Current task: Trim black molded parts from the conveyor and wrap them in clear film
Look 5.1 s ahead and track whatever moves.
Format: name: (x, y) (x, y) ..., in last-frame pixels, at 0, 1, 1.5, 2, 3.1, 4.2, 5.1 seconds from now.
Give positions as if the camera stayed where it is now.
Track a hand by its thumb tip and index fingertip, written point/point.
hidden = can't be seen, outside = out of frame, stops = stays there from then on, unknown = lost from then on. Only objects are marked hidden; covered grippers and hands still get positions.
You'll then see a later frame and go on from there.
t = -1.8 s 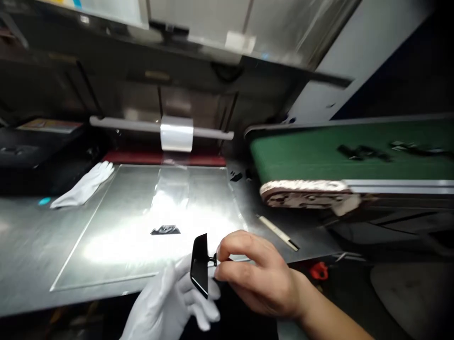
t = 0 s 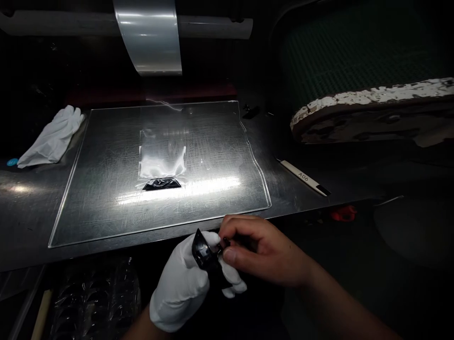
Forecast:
black trapezoid molded part: (206, 257) hidden hidden (186, 254) (162, 267) (171, 261) (158, 267)
cream-handled trimming knife: (304, 178) (304, 178) (304, 178) (295, 162) (188, 249) hidden (189, 267)
right hand: (223, 256)/(223, 252) (307, 257)/(296, 253) outside (296, 167)/(288, 161) (202, 255)/(174, 252) unknown

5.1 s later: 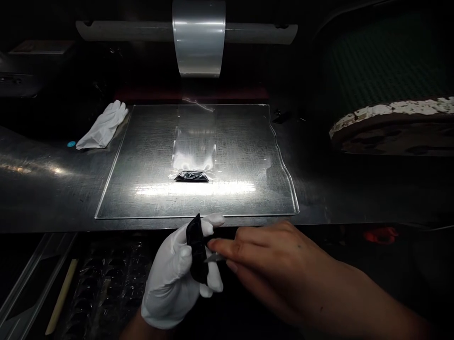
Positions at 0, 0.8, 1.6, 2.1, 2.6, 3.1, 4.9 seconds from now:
black trapezoid molded part: (197, 248) (206, 252) (206, 250) (206, 251) (203, 241) (197, 235) (198, 235)
cream-handled trimming knife: (216, 257) (220, 225) (238, 217) (224, 217) (226, 222) (221, 225) hidden
left hand: (191, 240)/(213, 229) (217, 251)/(222, 244) (209, 243)/(221, 236) (213, 247)/(222, 238) (209, 236)/(214, 230) (200, 229)/(213, 216) (200, 232)/(208, 214)
right hand: (236, 263)/(209, 248) (237, 230)/(216, 213) (249, 222)/(232, 207) (236, 223)/(224, 215) (240, 225)/(238, 228) (237, 230)/(227, 227) unknown

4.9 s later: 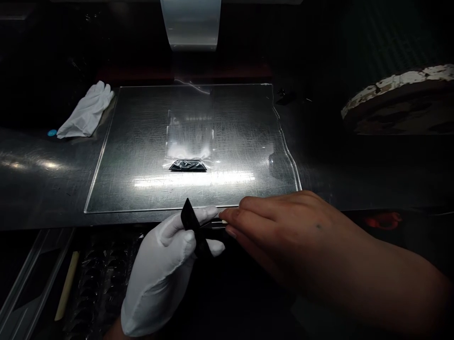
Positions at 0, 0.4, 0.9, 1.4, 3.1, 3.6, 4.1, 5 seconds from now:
black trapezoid molded part: (195, 229) (199, 230) (193, 222) (184, 218) (188, 221) (189, 221) (180, 229) (176, 228)
cream-handled trimming knife: hidden hidden (225, 230) (222, 227) (224, 232) (224, 234) (228, 233) (240, 219)
left hand: (197, 225)/(206, 206) (203, 226)/(213, 210) (193, 215)/(205, 209) (183, 210)/(197, 207) (187, 217)/(192, 207) (191, 217)/(197, 211) (179, 226)/(178, 210) (174, 226)/(180, 211)

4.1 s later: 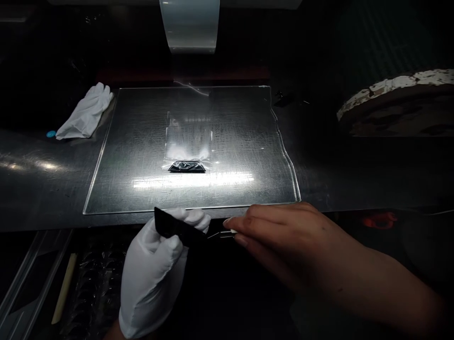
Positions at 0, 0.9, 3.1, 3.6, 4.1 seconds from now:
cream-handled trimming knife: (228, 233) (239, 220) hidden (330, 169) (330, 169)
orange air blow gun: (379, 221) (379, 221) hidden hidden (450, 270)
right hand: (243, 241)/(232, 243) (251, 232)/(227, 220) unknown

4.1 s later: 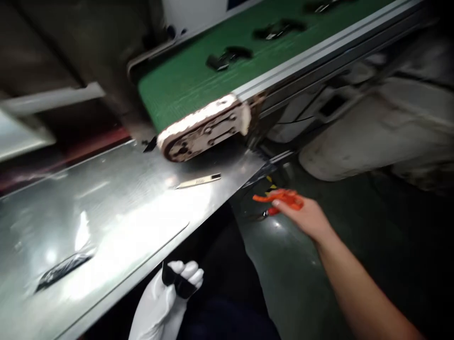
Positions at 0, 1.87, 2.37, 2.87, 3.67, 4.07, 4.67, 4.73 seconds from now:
black trapezoid molded part: (64, 270) (64, 270) (64, 270) (64, 270) (64, 270) (64, 270) (72, 261) (74, 260)
cream-handled trimming knife: (199, 181) (199, 181) (187, 185) (173, 189) (59, 250) (176, 190) (216, 183) (216, 183)
orange air blow gun: (285, 198) hidden hidden hidden hidden hidden (252, 190) (252, 190)
right hand: (272, 203)/(268, 197) (67, 245)/(77, 243) (134, 208)/(143, 206) (177, 193)/(177, 191) (67, 243)/(74, 240) (185, 191)/(184, 185) (116, 231)/(96, 235) (107, 235)/(88, 240)

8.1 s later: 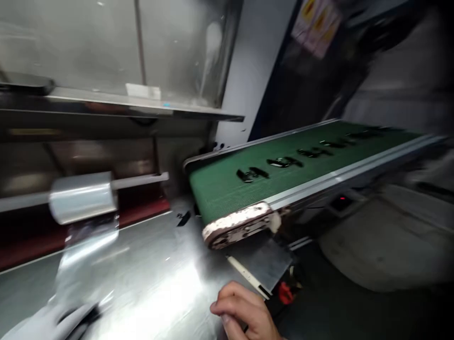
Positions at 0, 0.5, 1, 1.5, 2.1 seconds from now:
black trapezoid molded part: (244, 177) (249, 175) outside outside outside
right hand: (234, 309)/(220, 308) (246, 164)/(247, 160) outside outside outside

